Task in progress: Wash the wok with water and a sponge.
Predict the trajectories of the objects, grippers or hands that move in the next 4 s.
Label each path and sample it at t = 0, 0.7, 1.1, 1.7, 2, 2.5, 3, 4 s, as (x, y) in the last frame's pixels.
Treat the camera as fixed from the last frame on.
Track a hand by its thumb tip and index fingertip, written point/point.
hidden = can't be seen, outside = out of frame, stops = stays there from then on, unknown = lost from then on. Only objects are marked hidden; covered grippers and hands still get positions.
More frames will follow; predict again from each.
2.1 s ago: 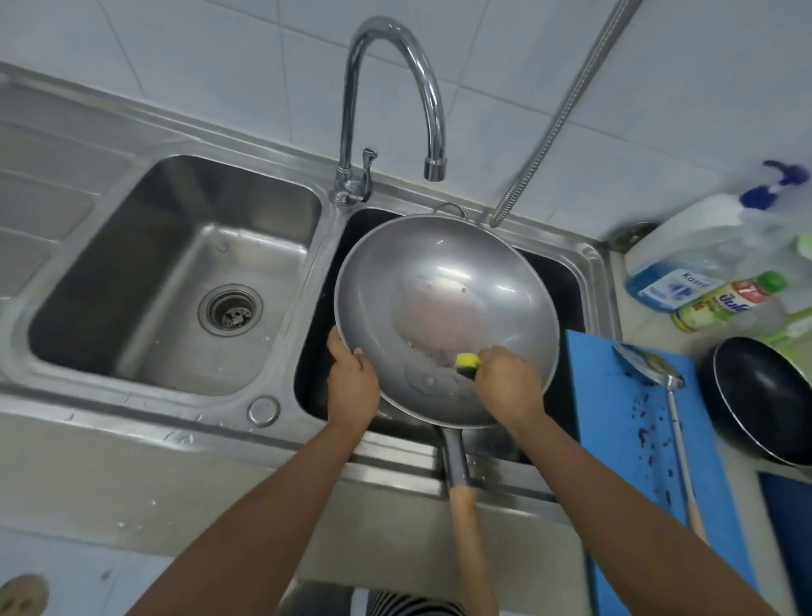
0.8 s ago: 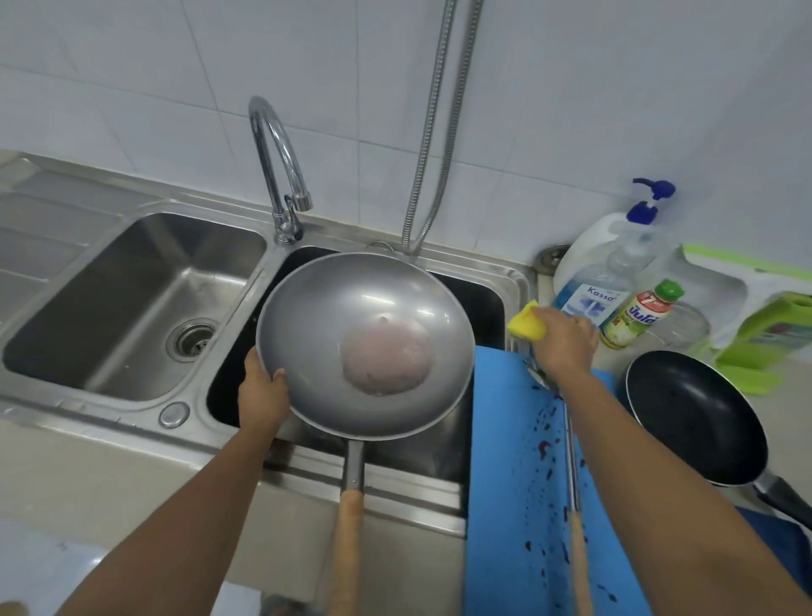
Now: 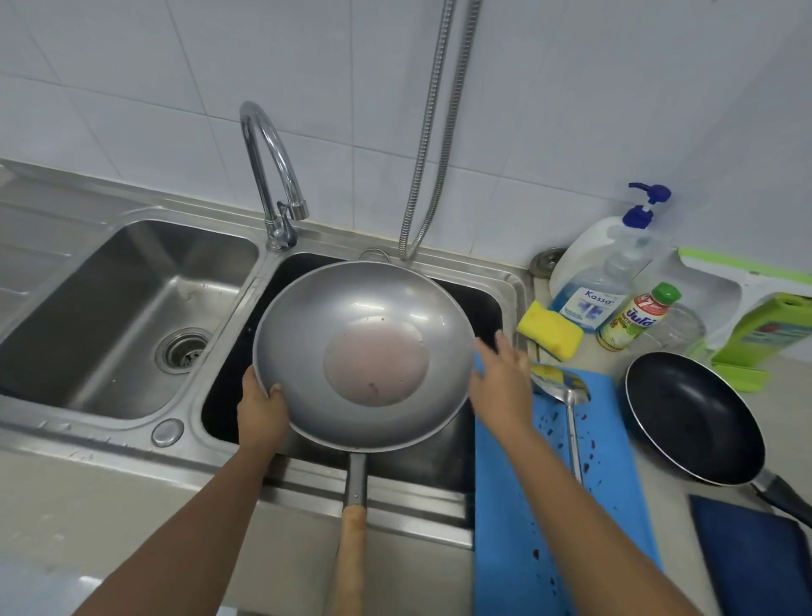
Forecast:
steel wok with wooden handle: (365, 357) (351, 351) (376, 344) (414, 330) (425, 337) (382, 347) (344, 343) (345, 343)
left hand: (278, 388)/(262, 365) (274, 392)/(259, 369) (291, 405)/(305, 401) (335, 420)/(351, 404) (343, 430)/(356, 418) (293, 408)/(301, 398) (246, 375)/(257, 359) (286, 228)/(298, 195)
right hand: (481, 371)/(481, 334) (380, 434)/(395, 411) (407, 420)/(404, 384) (441, 442)/(485, 392) (456, 456)/(503, 406) (425, 444)/(443, 404) (380, 430)/(403, 407) (377, 420)/(428, 414)

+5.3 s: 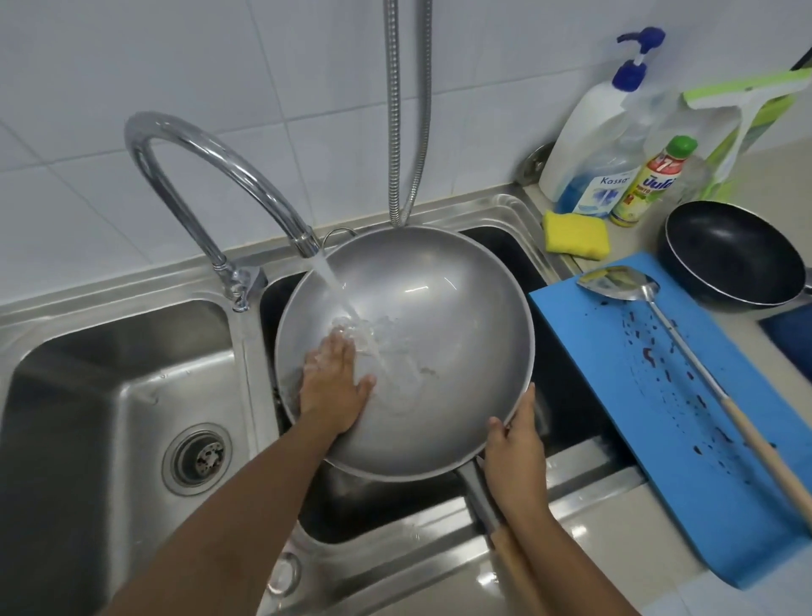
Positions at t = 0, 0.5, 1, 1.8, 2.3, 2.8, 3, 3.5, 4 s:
steel wok with wooden handle: (406, 353) (405, 349) (411, 349) (414, 356) (414, 355) (408, 354) (420, 356) (469, 335) (492, 308)
chrome faucet lever: (249, 283) (249, 283) (249, 283) (249, 283) (238, 264) (243, 256) stops
left hand: (370, 372)/(346, 337) (485, 344)/(460, 310) (360, 351)/(329, 331) (342, 357)/(297, 325) (300, 291)/(240, 271) (346, 414)/(301, 386) (360, 428)/(308, 409) (398, 419)/(389, 407) (389, 390)/(364, 368)
right hand: (491, 417)/(524, 375) (492, 413)/(519, 371) (501, 400)/(521, 352) (502, 404)/(520, 355) (502, 405)/(512, 354) (491, 406)/(513, 356) (512, 401)/(526, 351) (601, 402)/(606, 340) (648, 400)/(679, 337)

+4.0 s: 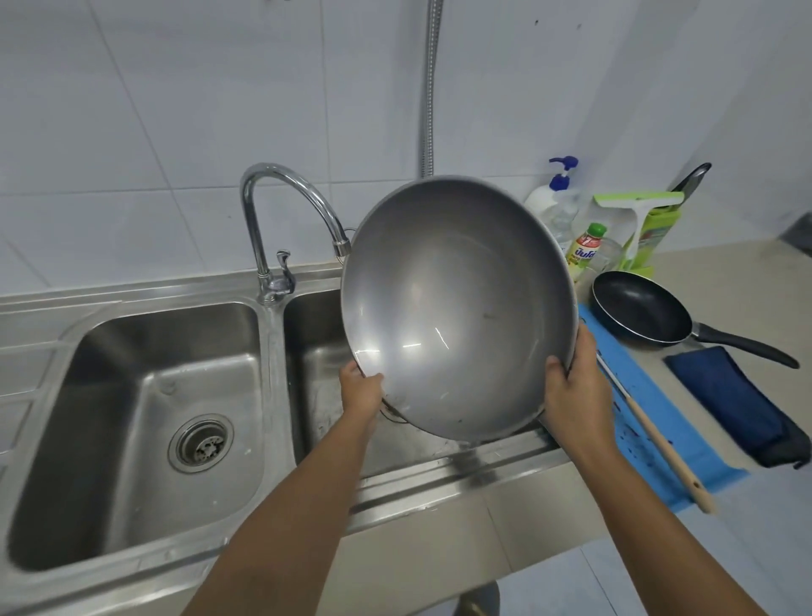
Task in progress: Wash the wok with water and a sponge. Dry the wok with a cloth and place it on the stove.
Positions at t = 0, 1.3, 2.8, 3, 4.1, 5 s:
steel wok with wooden handle: (459, 309) (442, 345) (512, 325) (529, 315) (502, 254) (652, 253)
dark blue cloth: (733, 401) (733, 401) (733, 401) (733, 401) (733, 401) (694, 392)
left hand: (380, 379)/(361, 363) (393, 421)/(379, 396) (419, 374)/(414, 364) (436, 420)/(413, 423) (394, 382)/(367, 391) (563, 357)/(539, 389)
right hand: (552, 357)/(568, 317) (501, 417)/(518, 387) (596, 336)/(593, 333) (608, 340)/(605, 340) (554, 322)/(553, 313) (723, 401)/(756, 383)

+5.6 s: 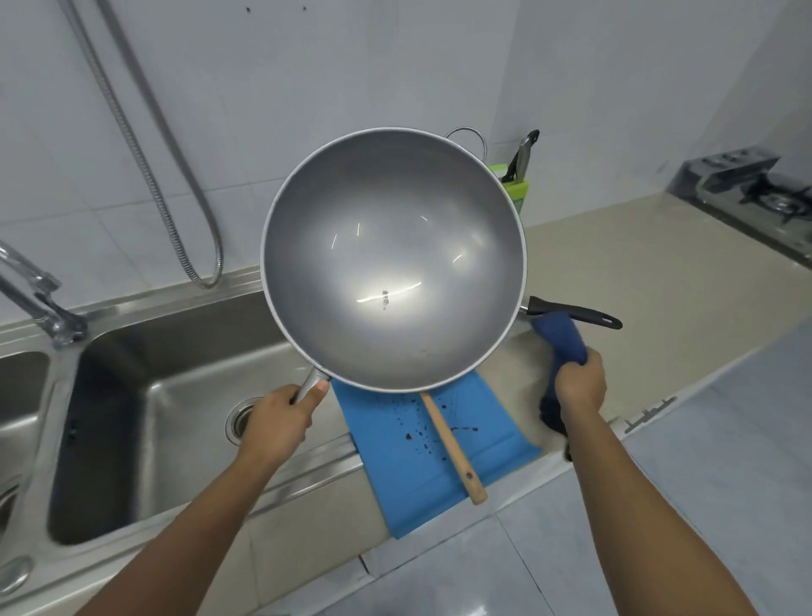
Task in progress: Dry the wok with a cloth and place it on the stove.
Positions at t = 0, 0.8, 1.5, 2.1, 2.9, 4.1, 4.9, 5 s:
steel wok with wooden handle: (393, 260) (141, 411) (88, 468) (68, 473) (60, 475) (41, 462) (47, 461) (49, 462)
dark blue cloth: (563, 358) (52, 534) (36, 567) (7, 569) (52, 508) (147, 345) (155, 365) (92, 418)
left hand: (321, 379)/(308, 413) (6, 592)/outside outside outside outside outside outside outside
right hand: (576, 370)/(579, 350) (69, 497)/(85, 447) (105, 553)/(59, 540) (36, 571)/(73, 575) (94, 519)/(95, 485) (161, 399)/(151, 348) (170, 411)/(160, 365) (88, 457)/(99, 414)

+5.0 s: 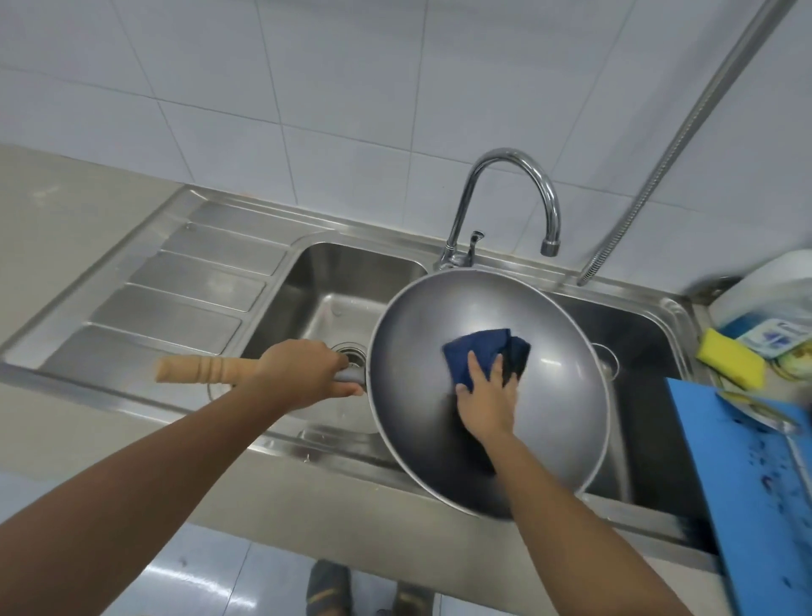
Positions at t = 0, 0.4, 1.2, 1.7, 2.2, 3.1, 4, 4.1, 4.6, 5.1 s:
steel wok with wooden handle: (487, 392) (490, 395) (496, 388) (498, 401) (493, 398) (495, 398) (498, 396) (500, 395) (637, 436) outside
dark blue cloth: (485, 359) (520, 364) (582, 402) (398, 395) (556, 293) (583, 379) (443, 442) (421, 437) (752, 466) outside
left hand: (363, 384)/(332, 368) (364, 384)/(339, 368) (379, 379)/(357, 366) (368, 378)/(359, 356) (361, 379)/(339, 360) (374, 385)/(350, 371) (374, 399)/(350, 383) (372, 404)/(349, 386) (482, 443)/(443, 435) (666, 462)/(608, 462)
right hand: (460, 384)/(474, 353) (515, 394)/(517, 364) (586, 436)/(576, 403) (382, 407)/(384, 371) (524, 306)/(540, 285) (571, 420)/(572, 386) (436, 457)/(431, 430) (416, 462)/(410, 425) (762, 543)/(736, 490) outside

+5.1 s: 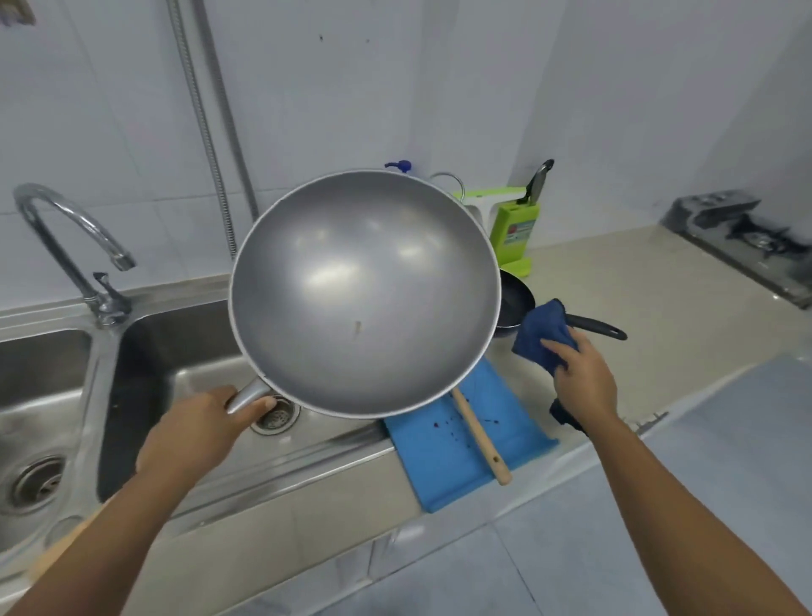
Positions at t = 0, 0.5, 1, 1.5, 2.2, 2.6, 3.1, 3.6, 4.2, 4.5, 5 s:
steel wok with wooden handle: (365, 293) (420, 290) (520, 247) (782, 271) outside outside outside outside (808, 209) (805, 212) (802, 213)
dark blue cloth: (546, 340) (538, 367) (567, 387) (567, 387) (567, 387) hidden hidden hidden hidden hidden hidden
left hand: (271, 394)/(233, 422) (337, 381)/(308, 412) (421, 352)/(399, 382) (649, 389)/(631, 407) outside outside outside outside outside stops
right hand: (564, 367)/(544, 344) (533, 376)/(535, 362) (574, 368)/(552, 351) (778, 409)/(793, 387) outside outside outside outside outside outside outside

